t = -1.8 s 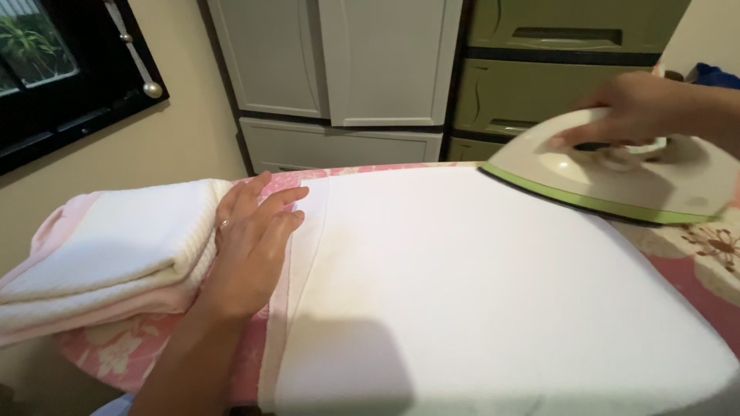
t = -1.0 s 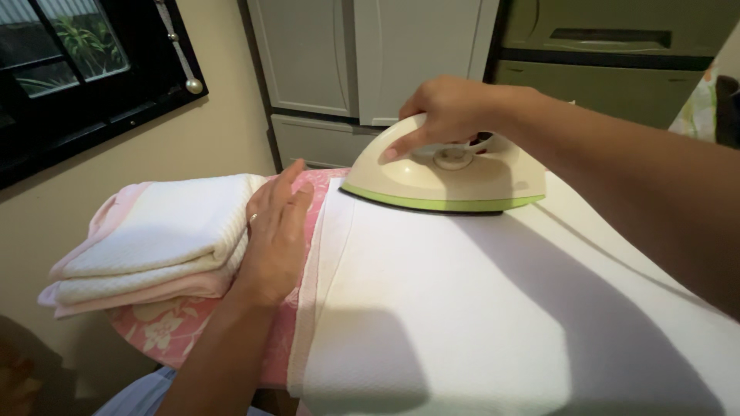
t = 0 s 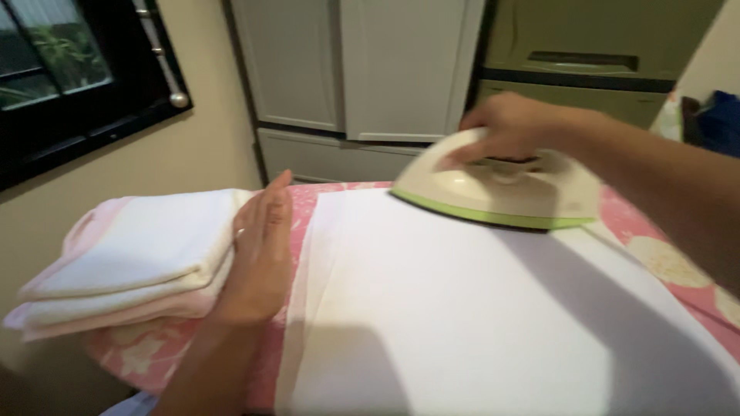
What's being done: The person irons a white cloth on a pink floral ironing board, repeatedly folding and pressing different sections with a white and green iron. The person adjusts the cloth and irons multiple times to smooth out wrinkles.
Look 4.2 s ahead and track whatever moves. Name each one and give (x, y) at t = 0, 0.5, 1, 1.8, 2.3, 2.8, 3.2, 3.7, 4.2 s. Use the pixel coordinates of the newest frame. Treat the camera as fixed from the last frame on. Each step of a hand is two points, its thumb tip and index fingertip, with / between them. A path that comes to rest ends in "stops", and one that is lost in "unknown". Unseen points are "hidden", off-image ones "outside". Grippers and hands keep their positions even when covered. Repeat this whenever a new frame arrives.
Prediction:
white and green iron: (499, 185) (430, 203) (524, 218) (645, 242) (482, 252) (571, 252) (609, 271) (466, 281) (666, 292)
left hand: (277, 200)/(283, 178) (271, 199)/(281, 176) (272, 200)/(288, 178) (268, 193)/(286, 175) (266, 194)/(284, 176) (265, 196)/(285, 176) (259, 191)/(283, 173) stops
right hand: (448, 169)/(469, 146) (378, 194)/(394, 168) (461, 211)/(479, 186) (584, 218)/(603, 182) (425, 243)/(451, 212) (517, 233)/(527, 197) (556, 250)/(565, 213) (404, 284)/(425, 217) (614, 264)/(623, 222)

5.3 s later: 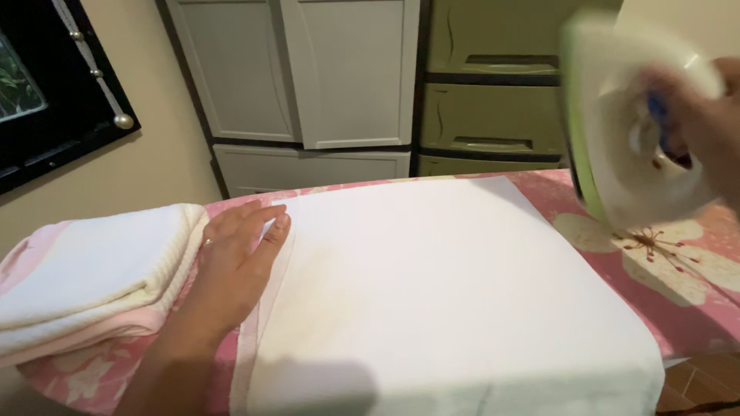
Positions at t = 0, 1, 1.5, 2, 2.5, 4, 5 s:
white and green iron: (636, 127) (604, 162) stops
white cloth: (434, 295) (434, 295) (442, 289) (441, 286) (437, 281) (420, 209) (426, 250)
left hand: (280, 228)/(279, 213) (290, 237)/(292, 220) (313, 196)/(311, 189) (317, 204)/(313, 198) (309, 201)/(302, 199) (296, 130)/(283, 118) (287, 321)/(293, 309)
right hand: (647, 77)/(650, 109) (660, 148)/(651, 146) (486, 176)/(469, 165) (484, 189)/(479, 178) (475, 192)/(470, 184) (518, 112)/(526, 92) (600, 289)/(608, 270)

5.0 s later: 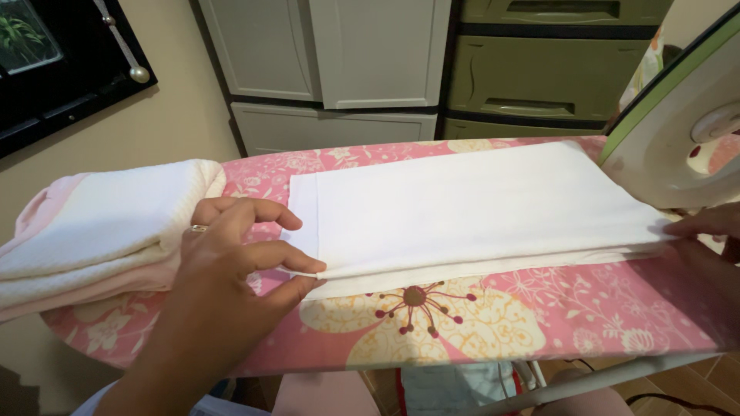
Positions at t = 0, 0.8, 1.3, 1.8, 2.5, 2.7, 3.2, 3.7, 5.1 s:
white and green iron: (688, 125) (688, 125) (702, 111) (573, 162) (548, 230) (518, 228) (534, 222) (580, 212) (529, 189)
left hand: (305, 286)/(312, 274) (303, 313)/(312, 293) (307, 276)/(302, 256) (303, 296)/(286, 272) (303, 304)/(287, 287) (299, 305)/(284, 285) (299, 307)/(284, 288) (292, 308)/(277, 293) (279, 294)/(277, 264)
right hand: (651, 263)/(663, 243) (658, 274)/(654, 248) (638, 183)/(650, 151) (539, 146)/(557, 115) (526, 221)/(528, 179) (488, 223)/(500, 182) (499, 215)/(510, 172) (523, 205)/(543, 166) (484, 179)/(514, 150)

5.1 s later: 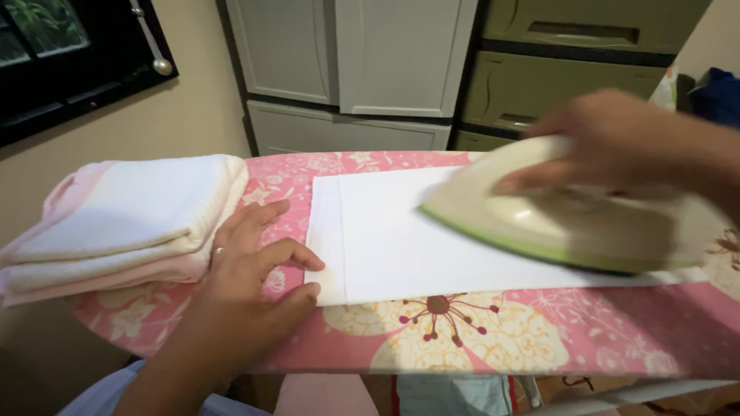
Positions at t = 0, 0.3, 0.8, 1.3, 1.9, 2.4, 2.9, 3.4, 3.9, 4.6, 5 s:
white and green iron: (569, 210) (604, 205) (532, 184) (576, 173) (595, 172) (411, 167) (423, 169) (446, 167) (611, 169) (415, 170) (519, 169)
right hand: (513, 197)/(541, 172) (550, 185)/(583, 163) (484, 165)/(514, 142) (529, 154)/(549, 135) (544, 151)/(568, 133) (358, 160)/(383, 119) (371, 160)/(396, 126) (396, 154)/(423, 113) (561, 147)/(586, 129) (369, 165)/(391, 133) (473, 157)/(493, 138)

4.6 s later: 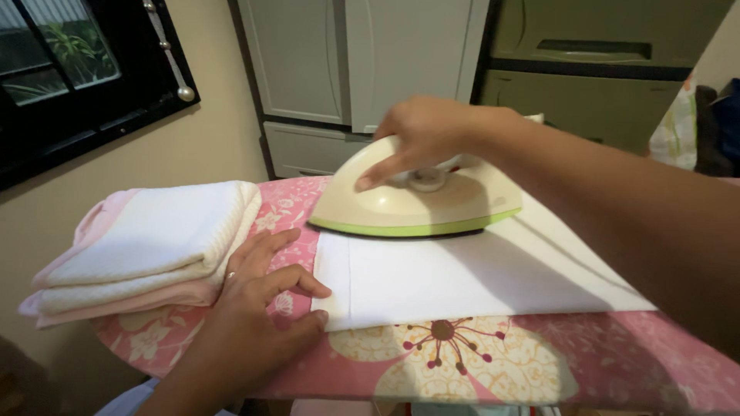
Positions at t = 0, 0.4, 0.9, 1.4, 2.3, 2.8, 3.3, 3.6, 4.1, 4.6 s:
white and green iron: (419, 194) (523, 191) (549, 201) (505, 224) (433, 254) (666, 258) (537, 243) (494, 244) (685, 256) (491, 266)
left hand: (317, 322)/(317, 297) (315, 322)/(313, 300) (316, 321)/(314, 296) (313, 322)/(298, 279) (309, 324)/(278, 236) (308, 323)/(279, 235) (309, 322)/(279, 232) (307, 324)/(278, 228) (312, 324)/(286, 227) (309, 323)/(286, 231)
right hand: (372, 190)/(395, 157) (475, 180)/(497, 161) (497, 190)/(521, 172) (454, 216)/(481, 190) (372, 254)/(403, 203) (602, 234)/(630, 207) (470, 236)/(501, 201) (437, 235)/(466, 192) (609, 226)/(646, 204) (432, 260)/(468, 222)

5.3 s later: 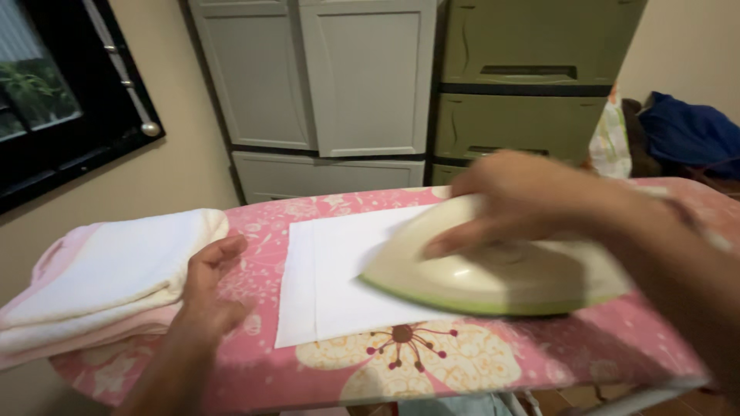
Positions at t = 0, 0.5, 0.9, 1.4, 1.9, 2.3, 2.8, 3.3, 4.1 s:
white and green iron: (497, 262) (473, 255) (571, 223) (383, 222) (559, 205) (627, 117) (646, 135) stops
white cloth: (358, 272) (358, 272) (358, 272) (358, 272) (358, 272) (358, 272) (358, 272) (358, 272) (445, 263)
left hand: (248, 282)/(237, 238) (242, 279)/(247, 246) (290, 340)/(281, 314) (293, 343)/(280, 320) (292, 337)/(280, 318) (294, 326)/(286, 307) (300, 319)/(294, 295) (309, 313)/(304, 286) (330, 220)/(326, 209)
right hand: (435, 261)/(466, 223) (407, 249)/(434, 212) (518, 194)/(537, 160) (334, 215)/(362, 169) (510, 175)/(545, 163) (650, 74)/(656, 100) (690, 114)/(687, 131) (689, 127)/(711, 136) (507, 201)/(480, 186)

